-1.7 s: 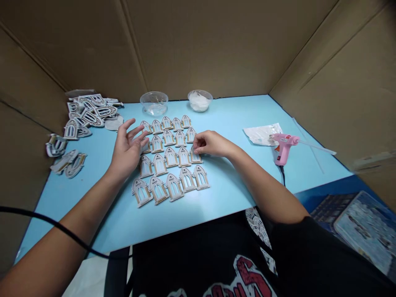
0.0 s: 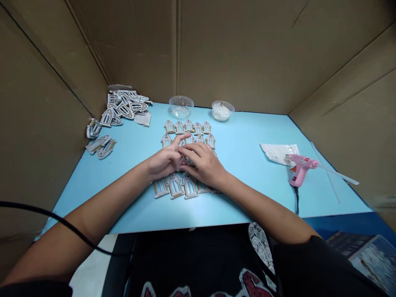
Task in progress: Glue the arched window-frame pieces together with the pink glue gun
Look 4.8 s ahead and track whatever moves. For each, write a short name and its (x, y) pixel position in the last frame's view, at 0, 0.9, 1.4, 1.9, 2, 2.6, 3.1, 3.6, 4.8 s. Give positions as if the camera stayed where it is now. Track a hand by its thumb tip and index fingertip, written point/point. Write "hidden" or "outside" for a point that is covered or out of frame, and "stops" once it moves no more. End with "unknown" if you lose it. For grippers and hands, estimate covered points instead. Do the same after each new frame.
small translucent window sheet: hidden (186, 158) (158, 185) (157, 190) stops
small translucent window sheet: hidden hidden hidden hidden hidden hidden (179, 139) (180, 157) (174, 189)
left hand: (178, 162)/(191, 136) (185, 158)/(191, 144) (177, 143)/(176, 130) (173, 141)/(173, 128) (174, 141)/(174, 128) (173, 140)/(174, 130) (179, 139)/(175, 137) (183, 148)/(178, 148) (176, 125)/(188, 143)
right hand: (180, 164)/(177, 154) (195, 152)/(189, 153) (161, 183)/(158, 185) (159, 187)/(162, 188) (161, 190)/(161, 188) (158, 191)/(159, 190) (175, 145)/(185, 141) (179, 152)/(178, 154) (169, 162)/(174, 158)

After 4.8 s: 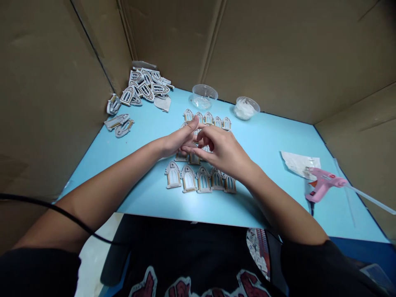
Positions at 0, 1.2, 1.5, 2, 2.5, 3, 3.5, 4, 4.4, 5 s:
left hand: (207, 112)/(211, 136) (201, 169)/(202, 171) (200, 168)/(202, 171) (199, 169)/(202, 171) (204, 158)/(203, 160) (199, 137)/(196, 142) (187, 119)/(183, 126) (180, 114)/(178, 122) stops
right hand: (189, 152)/(195, 148) (212, 184)/(203, 182) (206, 186)/(202, 182) (203, 191)/(202, 185) (197, 195)/(195, 187) (171, 184)/(177, 185) (204, 136)/(205, 141) (249, 109)/(249, 110) (260, 104)/(256, 102) (258, 105)/(257, 101)

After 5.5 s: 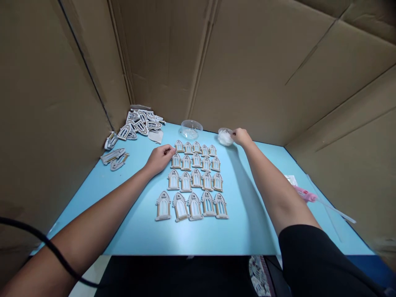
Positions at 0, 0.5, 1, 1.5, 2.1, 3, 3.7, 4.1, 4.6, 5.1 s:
small translucent window sheet: hidden hidden (232, 135) (218, 142) (215, 193) (217, 200) (214, 204) stops
left hand: (176, 149)/(173, 156) (179, 150)/(173, 156) (179, 150)/(174, 157) (189, 159)/(187, 159) (213, 189)/(215, 194) (220, 196)/(214, 200) (215, 202)/(211, 202) (215, 206)/(210, 203) (211, 216)/(209, 202) (216, 196)/(213, 191)
right hand: (227, 137)/(230, 134) (228, 139)/(232, 136) (231, 134)/(233, 135) (219, 132)/(224, 139) (223, 194)/(216, 191) (227, 202)/(225, 201) (223, 209)/(225, 204) (224, 208)/(222, 206) (225, 197)/(223, 197) (228, 196)/(226, 190)

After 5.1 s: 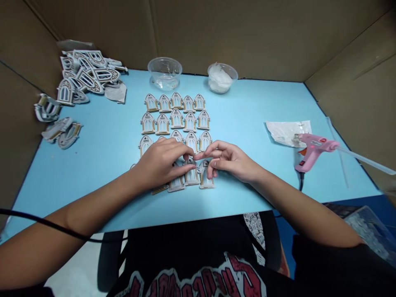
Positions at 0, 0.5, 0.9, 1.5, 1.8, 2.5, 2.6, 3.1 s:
left hand: (194, 165)/(191, 158) (195, 160)/(192, 160) (194, 159)/(191, 161) (190, 158)/(192, 161) (188, 157)/(195, 160) (179, 146)/(171, 114) (182, 168)/(175, 129) (172, 163)/(168, 136)
right hand: (207, 164)/(207, 155) (211, 173)/(202, 156) (213, 177)/(199, 156) (215, 177)/(201, 155) (215, 178)/(201, 155) (199, 166)/(202, 156) (192, 175)/(193, 148) (196, 176)/(196, 154)

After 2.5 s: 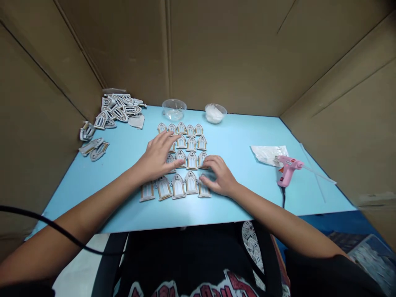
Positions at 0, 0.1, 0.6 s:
left hand: (184, 161)/(180, 138) (185, 178)/(181, 149) (178, 175)/(175, 154)
right hand: (199, 177)/(202, 170) (193, 186)/(194, 164) (197, 186)/(197, 169)

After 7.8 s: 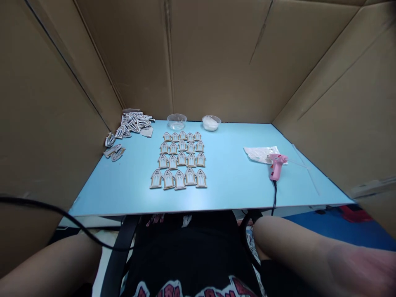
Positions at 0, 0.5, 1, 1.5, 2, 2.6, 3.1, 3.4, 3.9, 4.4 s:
batch of arched window-frame pieces: (181, 159) (181, 159) (181, 159) (181, 159) (183, 159) (182, 151) (179, 146) stops

